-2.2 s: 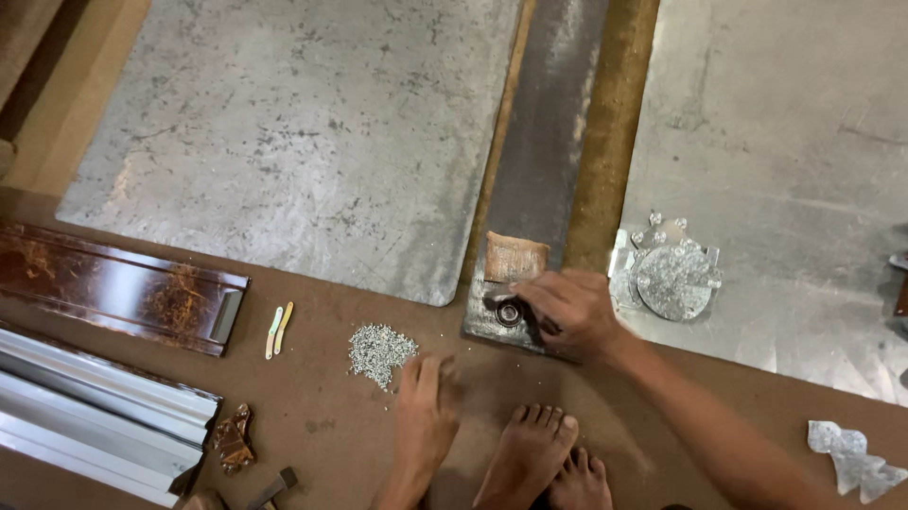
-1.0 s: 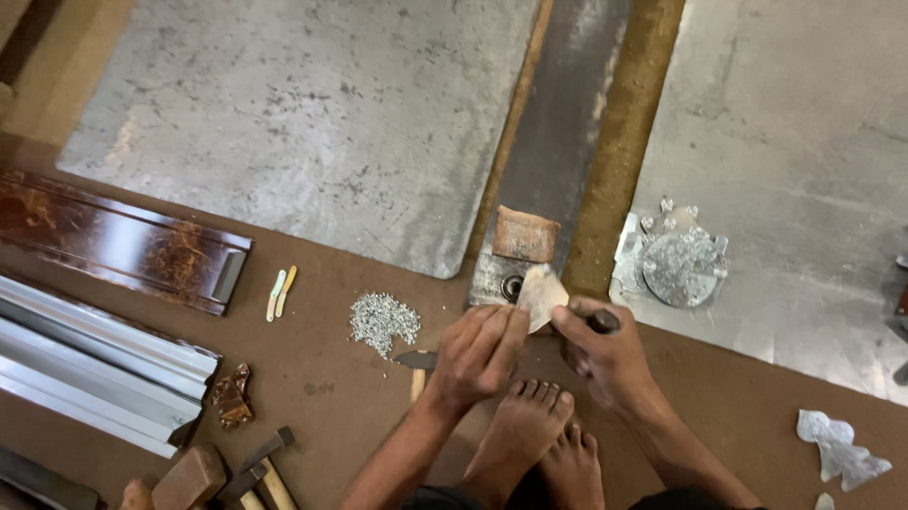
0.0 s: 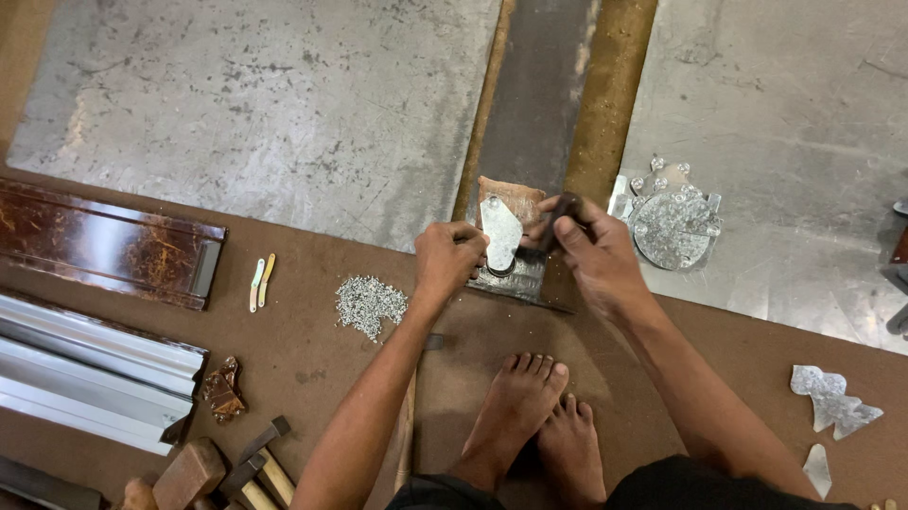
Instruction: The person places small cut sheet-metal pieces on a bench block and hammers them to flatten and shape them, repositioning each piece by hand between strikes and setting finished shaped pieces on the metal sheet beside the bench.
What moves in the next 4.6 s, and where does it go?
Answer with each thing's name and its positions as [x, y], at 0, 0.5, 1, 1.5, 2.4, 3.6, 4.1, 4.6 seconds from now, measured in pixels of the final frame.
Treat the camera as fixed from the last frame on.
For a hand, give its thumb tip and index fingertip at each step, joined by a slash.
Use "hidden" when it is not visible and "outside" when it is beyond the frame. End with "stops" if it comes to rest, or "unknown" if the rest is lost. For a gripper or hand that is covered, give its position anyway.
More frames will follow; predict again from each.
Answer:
wooden-handled hammer: [411, 397] [411, 397] [414, 402] [373, 395] [327, 445] [400, 380] [438, 303] [427, 325]
thick dark steel punch: [558, 220] [511, 232] [508, 238] [504, 238] [506, 245] [507, 251] [508, 251] [528, 209]
rounded triangular sheet-metal piece: [499, 232] [494, 225] [495, 224] [495, 222] [497, 221] [497, 222] [496, 208] [497, 228]
left hand: [484, 237]/[487, 239] [484, 236]/[487, 238] [485, 388]/[474, 373] [485, 378]/[475, 360] [385, 346]/[361, 326] [391, 352]/[381, 332] [400, 356]/[394, 336] [510, 380]/[507, 364]
right hand: [560, 222]/[543, 213] [510, 235]/[504, 227] [502, 238]/[501, 228] [502, 242]/[501, 228] [509, 248]/[499, 242] [513, 247]/[499, 241] [512, 246]/[505, 240] [528, 203]/[518, 200]

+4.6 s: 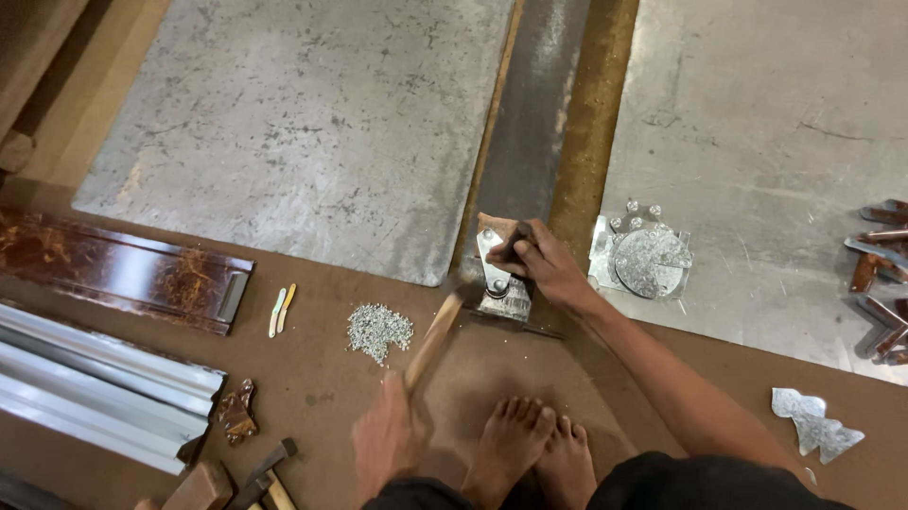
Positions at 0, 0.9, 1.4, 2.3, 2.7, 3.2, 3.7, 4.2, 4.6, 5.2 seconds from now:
wooden-handled hammer: [430, 344] [423, 399] [423, 399] [464, 207] [471, 201] [507, 95] [421, 343] [435, 385] stops
thick dark steel punch: [516, 241] [585, 421] stops
thin pointed steel punch: [541, 331] [532, 336] [638, 246] [517, 207] [537, 166] [528, 152] [590, 225] [524, 336] stops
rounded triangular sheet-metal piece: [492, 259] [477, 232] [516, 185] [516, 185] [516, 185] [516, 185] [516, 185] [517, 175] [549, 288] [663, 265]
left hand: [507, 402]/[503, 387] [461, 249]/[460, 249] [474, 197]/[465, 190] [455, 251]/[438, 226] [449, 249]/[443, 231] [477, 187]/[466, 149] [467, 360]/[457, 327] [524, 192]/[475, 155] [529, 274]/[531, 277] [494, 314]/[508, 292]
right hand: [519, 240]/[511, 238] [534, 344]/[535, 321] [627, 258]/[629, 248] [517, 196]/[521, 195] [534, 164]/[530, 166] [528, 153]/[529, 147] [582, 222]/[578, 221] [582, 359]/[578, 344] [606, 339]/[585, 340] [667, 270]/[690, 250]

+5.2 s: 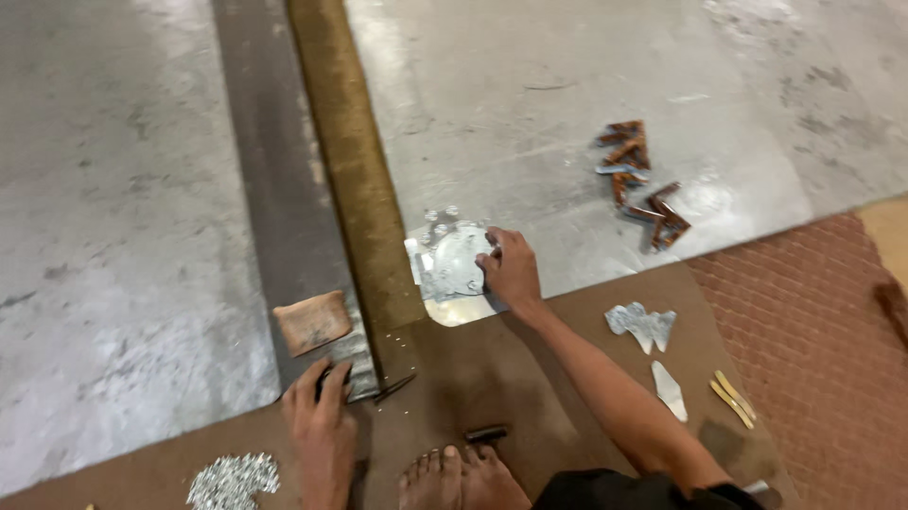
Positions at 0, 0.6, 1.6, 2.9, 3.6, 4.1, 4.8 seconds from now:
thick dark steel punch: [487, 433] [487, 433] [487, 433] [487, 433] [487, 433] [465, 405] [312, 357]
diamond-shaped sheet-metal piece: [668, 391] [670, 387] [293, 353] [307, 339] [306, 346] [310, 349] [301, 342]
left hand: [342, 392]/[344, 364] [372, 421]/[375, 391] [306, 360]/[291, 350] [300, 392]/[288, 372] [301, 346]/[306, 344] [307, 349]/[311, 348] [305, 352]/[310, 354]
right hand: [481, 257]/[489, 232] [661, 402]/[684, 383] [333, 350]/[317, 328] [337, 332]/[345, 284] [345, 354]/[341, 303] [464, 413]/[456, 397] [316, 357]/[312, 350]

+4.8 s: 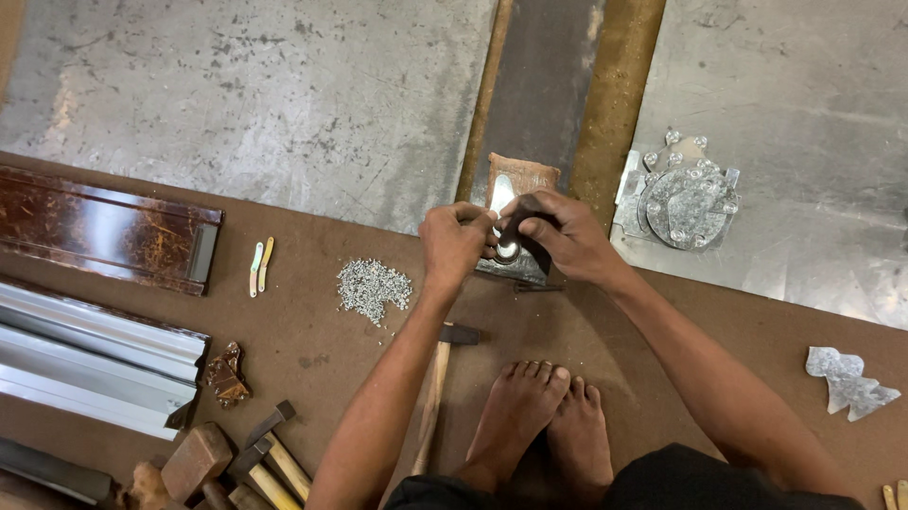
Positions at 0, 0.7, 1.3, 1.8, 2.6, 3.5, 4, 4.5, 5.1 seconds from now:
wooden-handled hammer: [436, 385] [448, 382] [475, 347] [472, 346] [470, 285] [412, 345] stops
thick dark steel punch: [516, 222] [509, 231] [516, 241] [520, 220] [526, 181] [581, 257] [592, 230] [565, 206] [570, 224]
diamond-shaped sheet-metal piece: [502, 203] [500, 199] [500, 191] [497, 190] [501, 198] [524, 241] [532, 257] [521, 212] [525, 215]
left hand: [491, 214]/[491, 218] [544, 377]/[543, 369] [435, 303]/[432, 283] [433, 302]/[435, 287] [446, 309]/[445, 295] [511, 278]/[505, 266] [523, 288]/[511, 256] [498, 218]/[496, 204] [489, 256]/[494, 228]
right hand: [520, 224]/[508, 215] [505, 238]/[502, 224] [509, 240]/[502, 224] [517, 224]/[502, 212] [526, 176]/[517, 180] [535, 248]/[533, 235] [546, 225]/[557, 251] [527, 204]/[539, 224] [537, 207]/[536, 226]

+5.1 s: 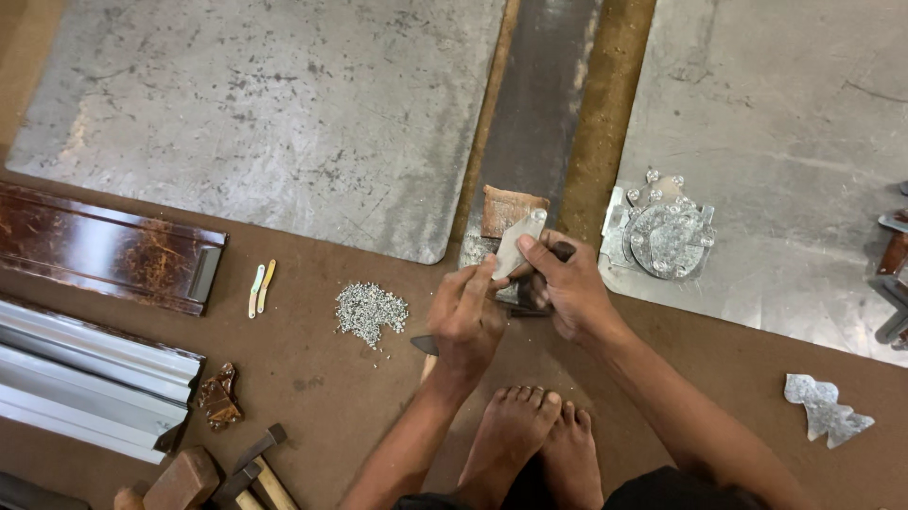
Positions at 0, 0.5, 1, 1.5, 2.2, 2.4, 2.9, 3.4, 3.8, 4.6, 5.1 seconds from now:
wooden-handled hammer: [427, 366] [427, 366] [427, 366] [427, 366] [427, 366] [427, 366] [438, 377] [457, 410] [481, 361] [432, 352] [426, 340]
thick dark steel punch: [559, 252] [552, 228] [524, 235] [516, 239] [509, 247] [503, 259] [500, 266] hidden hidden [536, 238] [578, 393]
diamond-shaped sheet-metal piece: [518, 245] [502, 241] [499, 237] [500, 235] [501, 234] [506, 233] [510, 239] [509, 228] [506, 249] [513, 238] [497, 221]
left hand: [484, 282]/[489, 256] [492, 244]/[492, 245] [493, 246]/[490, 247] [497, 246]/[489, 249] [489, 248]/[487, 244] [431, 317]/[415, 305] [429, 383]/[414, 354] [434, 324]/[439, 315] [454, 329]/[449, 313] [434, 383]/[422, 375] [525, 253]/[507, 243]
right hand: [529, 237]/[528, 255] [527, 223]/[541, 231] [527, 238]/[515, 229] [521, 239]/[507, 234] [506, 254]/[499, 246] [500, 265]/[495, 253] [509, 263]/[491, 250] [509, 265]/[498, 252] [512, 272]/[498, 262] [539, 240]/[529, 237] [552, 330]/[550, 314]

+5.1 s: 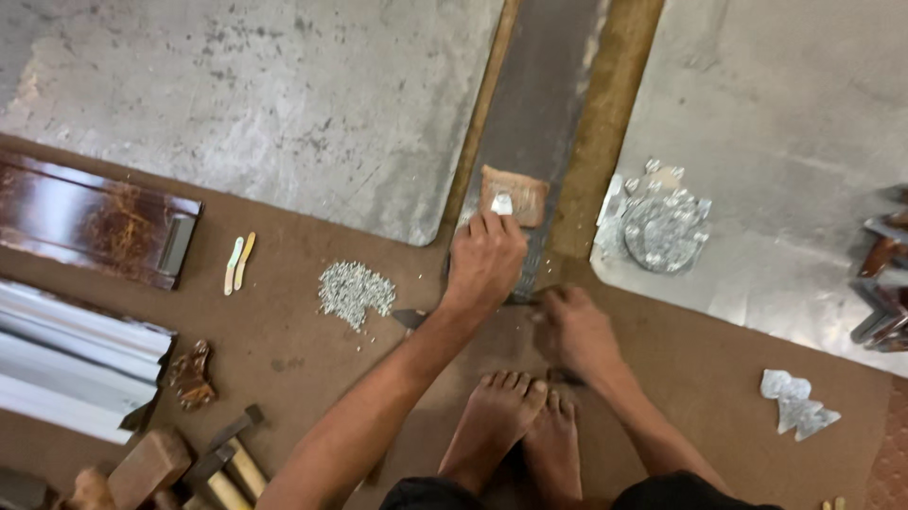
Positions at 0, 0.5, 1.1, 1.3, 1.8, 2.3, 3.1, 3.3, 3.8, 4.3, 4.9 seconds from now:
wooden-handled hammer: [410, 320] [410, 320] [410, 320] [410, 374] [459, 220] [396, 305] [386, 349] [392, 370] [422, 295] [385, 448] [385, 448]
thin pointed steel punch: [525, 300] [514, 298] [564, 183] [508, 173] [498, 201] [487, 231] [481, 235] [479, 246] [515, 257] [552, 269] hidden
diamond-shaped sheet-metal piece: [501, 207] [484, 222] [483, 228] [483, 228] [483, 228] [483, 228] [483, 228] [483, 228] [483, 228] [483, 228] [618, 306]
left hand: [519, 238]/[501, 228] [460, 224]/[454, 221] [418, 328]/[397, 301] [409, 408]/[389, 383] [408, 275]/[377, 234] [403, 341]/[382, 318] [396, 372]/[378, 362] [397, 397]/[374, 380] [421, 334]/[413, 329] [425, 309]/[411, 284] [540, 333]/[551, 320]
right hand: [541, 318]/[540, 303] [515, 307]/[519, 286] [561, 190]/[558, 181] [498, 180]/[503, 174] [510, 193]/[495, 185] [489, 237]/[486, 233] [476, 246]/[474, 241] [480, 250]/[473, 242] [487, 252]/[475, 240] [545, 283]/[547, 276] [574, 326]/[563, 330]

